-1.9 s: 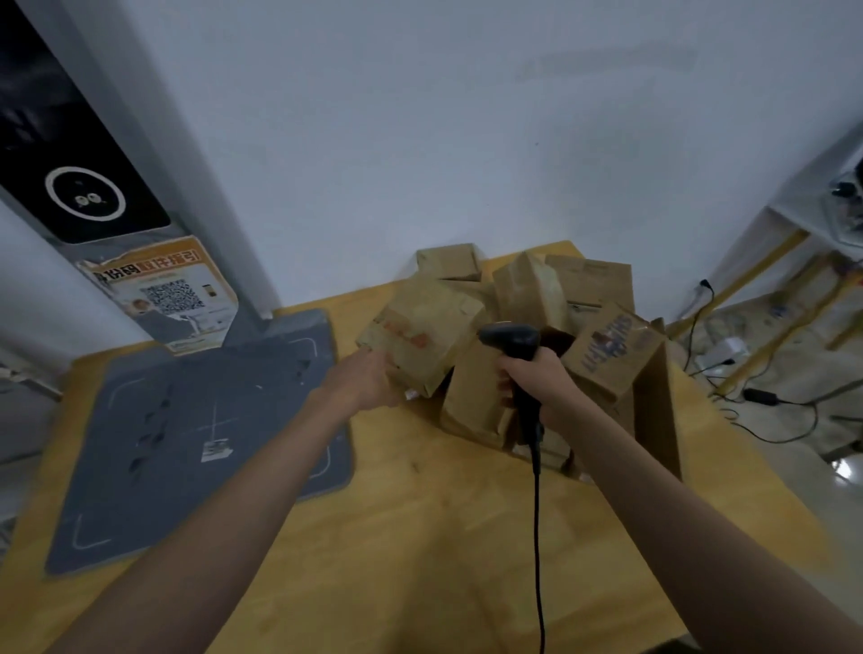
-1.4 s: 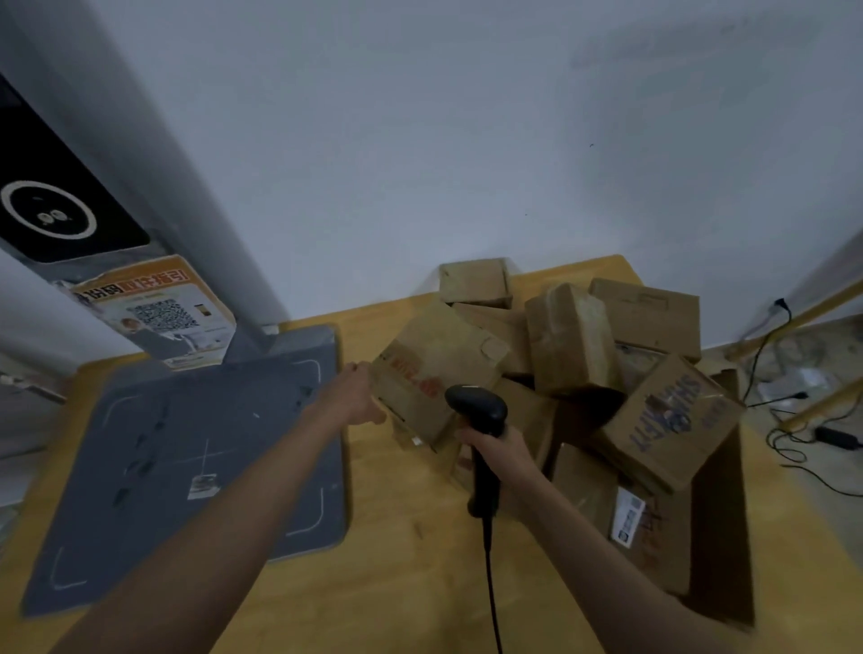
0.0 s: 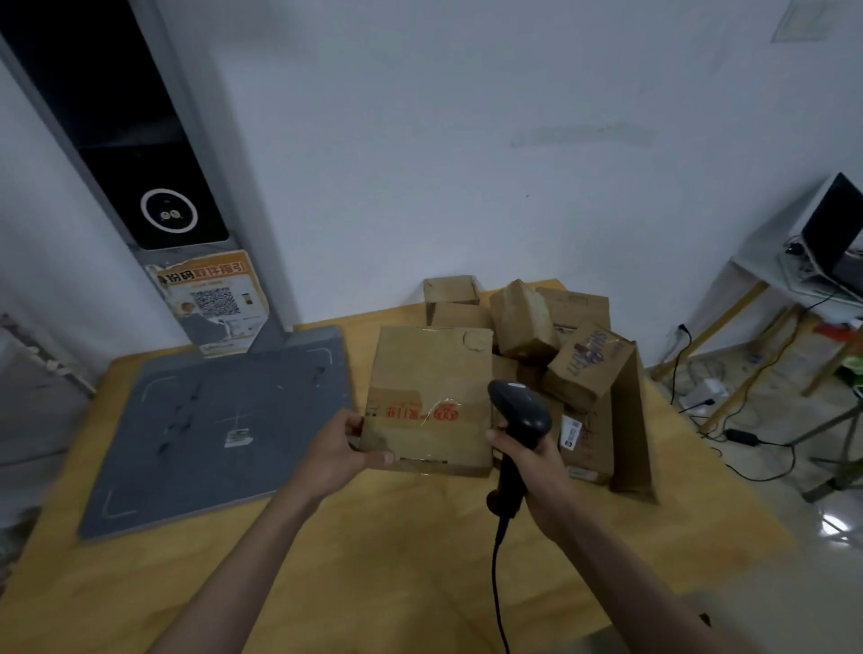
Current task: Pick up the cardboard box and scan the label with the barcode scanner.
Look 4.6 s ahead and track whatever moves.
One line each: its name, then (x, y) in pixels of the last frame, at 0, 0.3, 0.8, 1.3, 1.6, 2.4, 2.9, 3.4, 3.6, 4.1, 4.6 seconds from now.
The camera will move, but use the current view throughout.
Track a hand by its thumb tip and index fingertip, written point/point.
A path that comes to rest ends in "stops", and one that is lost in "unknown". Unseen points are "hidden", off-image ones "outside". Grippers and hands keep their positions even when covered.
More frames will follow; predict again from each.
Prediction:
black corded barcode scanner: (516, 436) (517, 485) (516, 513) (495, 516) (470, 519) (552, 314) (512, 334) (505, 299) (547, 330) (748, 555) outside
flat cardboard box with red print: (429, 399) (428, 445) (464, 498) (445, 505) (418, 502) (442, 335) (429, 307) (413, 299) (434, 301) (621, 471) outside
left hand: (395, 457)/(372, 433) (396, 521)/(372, 489) (445, 546)/(427, 510) (467, 549)/(432, 529) (434, 557)/(389, 534) (421, 387)/(401, 376) (399, 359)/(373, 330) (378, 349)/(360, 335) (388, 346)/(380, 345) (556, 458)/(550, 429) outside
right hand: (487, 434)/(492, 421) (486, 484)/(487, 471) (496, 526)/(501, 517) (467, 525)/(471, 509) (439, 525)/(442, 501) (534, 340)/(533, 308) (509, 358)/(490, 303) (496, 324)/(497, 295) (509, 329)/(513, 305) (699, 529)/(705, 496) outside

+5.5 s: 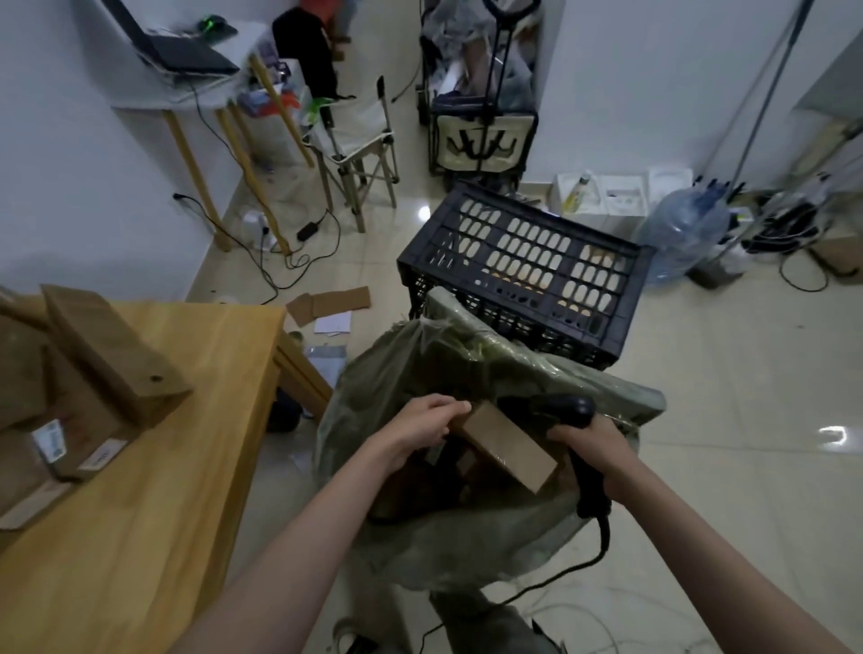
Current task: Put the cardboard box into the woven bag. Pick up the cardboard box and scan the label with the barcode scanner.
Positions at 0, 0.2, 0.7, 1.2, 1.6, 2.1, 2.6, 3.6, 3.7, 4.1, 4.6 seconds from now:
black corded barcode scanner: (570, 436) (563, 421) (336, 390) outside outside outside outside outside outside outside outside
cardboard box with blue lettering: (19, 371) (19, 371) (19, 371) (19, 371) (19, 371) (19, 371) (19, 371) outside outside outside outside
left hand: (468, 405)/(463, 408) (456, 393)/(453, 392) (194, 462)/(182, 444) outside outside outside outside outside outside outside outside
right hand: (548, 436)/(552, 427) (535, 421)/(539, 412) (310, 405)/(316, 404) outside outside outside outside outside outside outside outside

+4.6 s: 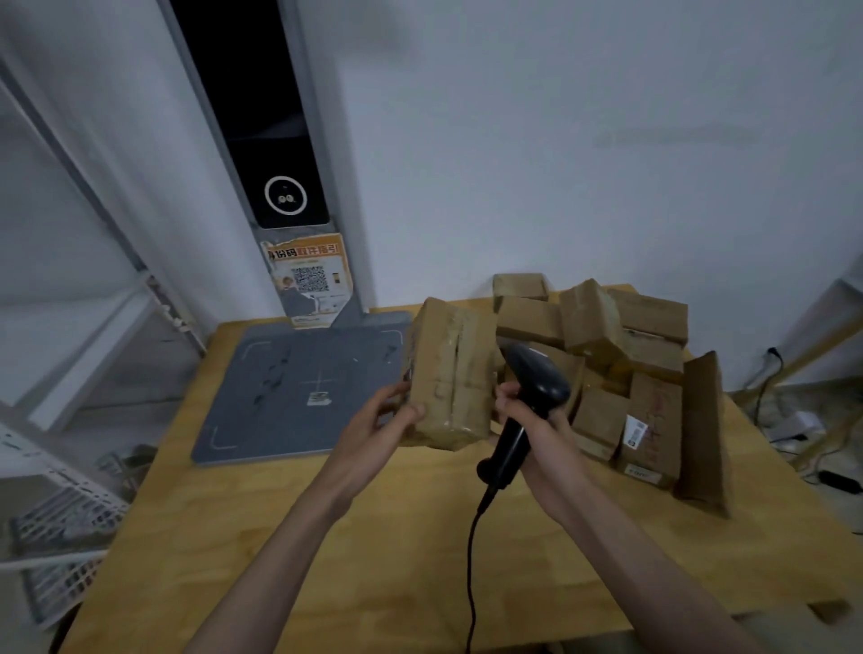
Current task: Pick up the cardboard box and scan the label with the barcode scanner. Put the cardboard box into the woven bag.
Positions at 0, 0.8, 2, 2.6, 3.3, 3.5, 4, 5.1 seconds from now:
black corded barcode scanner: (526, 405) (514, 417) (547, 423) (555, 413) (614, 489) (684, 549) outside outside
cardboard box with blue lettering: (450, 373) (443, 368) (426, 319) (429, 318) (531, 430) (590, 482) outside outside
left hand: (424, 402)/(416, 383) (471, 439)/(416, 381) (432, 374)/(382, 312) (430, 367)/(382, 309) (516, 459)/(484, 400) (576, 494)/(545, 438) outside/(765, 648) outside
right hand: (495, 402)/(495, 393) (477, 424)/(476, 389) (504, 416)/(498, 391) (510, 409)/(509, 394) (574, 485)/(582, 458) (638, 537)/(647, 505) outside outside

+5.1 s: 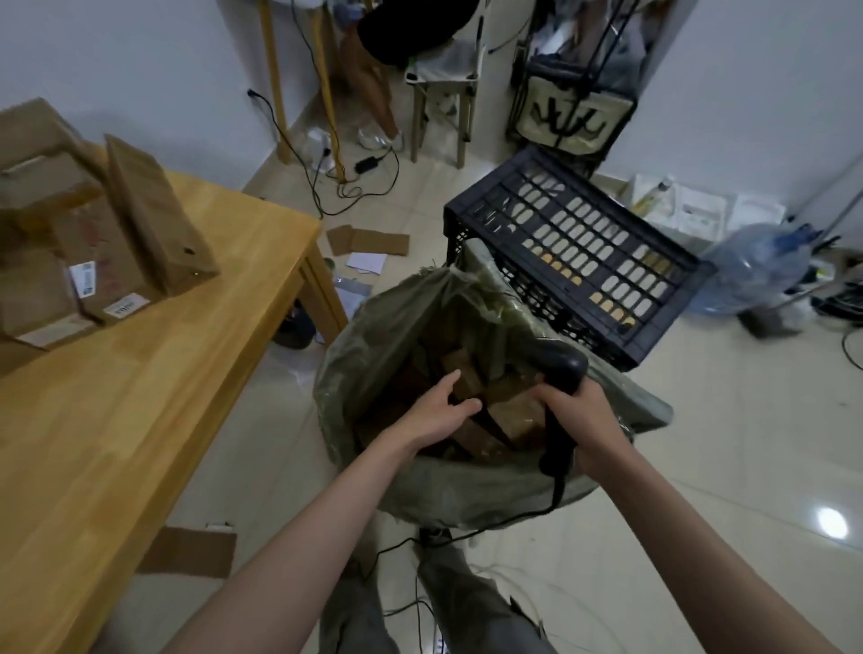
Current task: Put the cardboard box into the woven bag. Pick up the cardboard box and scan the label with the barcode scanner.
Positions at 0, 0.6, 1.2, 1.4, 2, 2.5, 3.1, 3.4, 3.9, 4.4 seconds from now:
black corded barcode scanner: (560, 391) (356, 362) (9, 333) outside outside outside outside outside outside outside
left hand: (482, 396)/(457, 368) (239, 403)/(222, 361) outside outside outside outside outside outside outside outside
right hand: (530, 390)/(532, 382) (322, 368)/(326, 352) outside outside outside outside outside outside outside outside

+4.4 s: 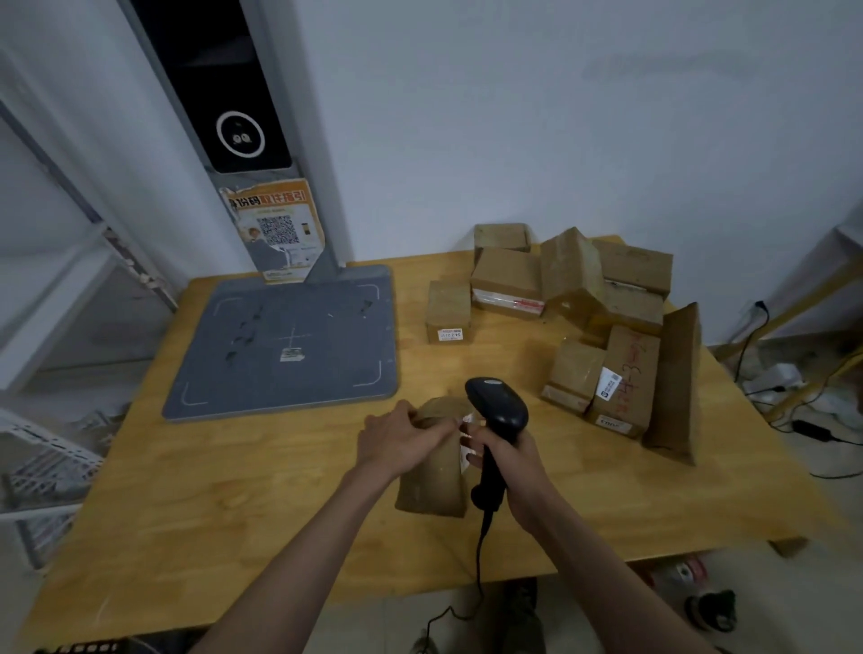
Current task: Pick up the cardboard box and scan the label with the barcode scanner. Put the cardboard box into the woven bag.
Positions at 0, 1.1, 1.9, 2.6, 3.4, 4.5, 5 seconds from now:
black corded barcode scanner: (495, 432) (470, 380) (476, 386) (533, 430) outside outside outside
plain cardboard box with long white label: (437, 458) (397, 367) (373, 330) (421, 358) outside outside outside
left hand: (464, 414)/(423, 418) (379, 410)/(353, 370) (365, 400)/(319, 347) (408, 431)/(365, 367) outside/(730, 619) outside outside
right hand: (468, 430)/(468, 415) (429, 389)/(432, 384) (431, 372)/(436, 383) (487, 411)/(491, 420) outside outside outside

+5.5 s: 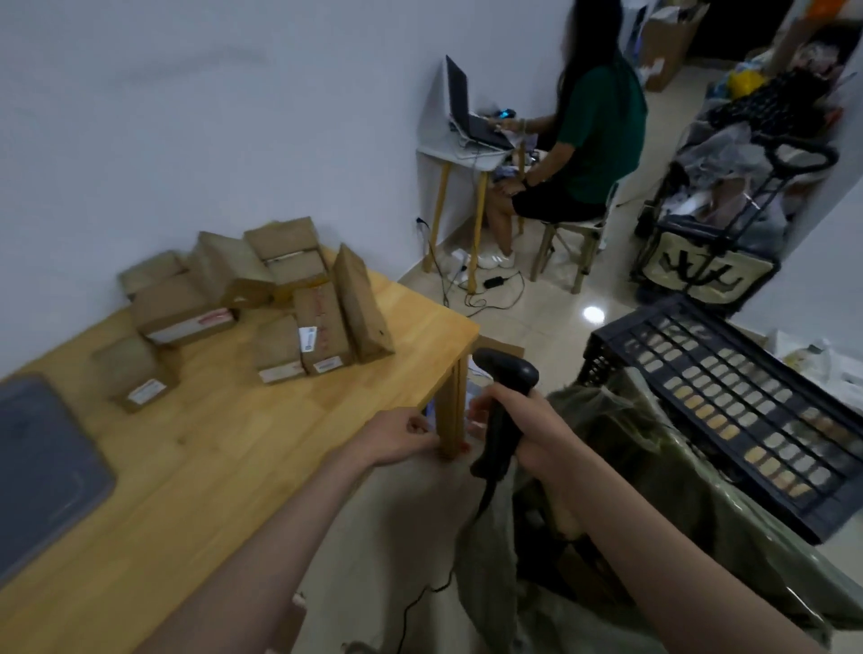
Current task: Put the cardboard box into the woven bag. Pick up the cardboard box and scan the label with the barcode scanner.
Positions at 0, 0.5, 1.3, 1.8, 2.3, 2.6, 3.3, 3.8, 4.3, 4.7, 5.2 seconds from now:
black corded barcode scanner: (503, 399) (288, 376) (224, 348) (291, 326) (295, 330) (290, 332) (171, 353) (83, 381) (66, 361) (31, 385) (25, 388)
small cardboard box with white and red tape: (278, 349) (278, 349) (278, 349) (278, 349) (275, 342) (267, 345) (134, 371) (25, 396) outside outside outside
left hand: (439, 435)/(428, 432) (230, 415)/(224, 401) (120, 422)/(111, 412) (219, 368)/(211, 366) (272, 349)/(257, 341) (273, 353)/(253, 343) (145, 382)/(75, 371) (26, 409)/outside outside outside outside
right hand: (478, 396)/(474, 398) (257, 389)/(258, 382) (204, 361)/(202, 358) (277, 336)/(276, 334) (279, 333)/(281, 331) (275, 337)/(278, 333) (143, 369)/(136, 356) (55, 399)/(46, 384) (24, 374)/(25, 356) outside outside

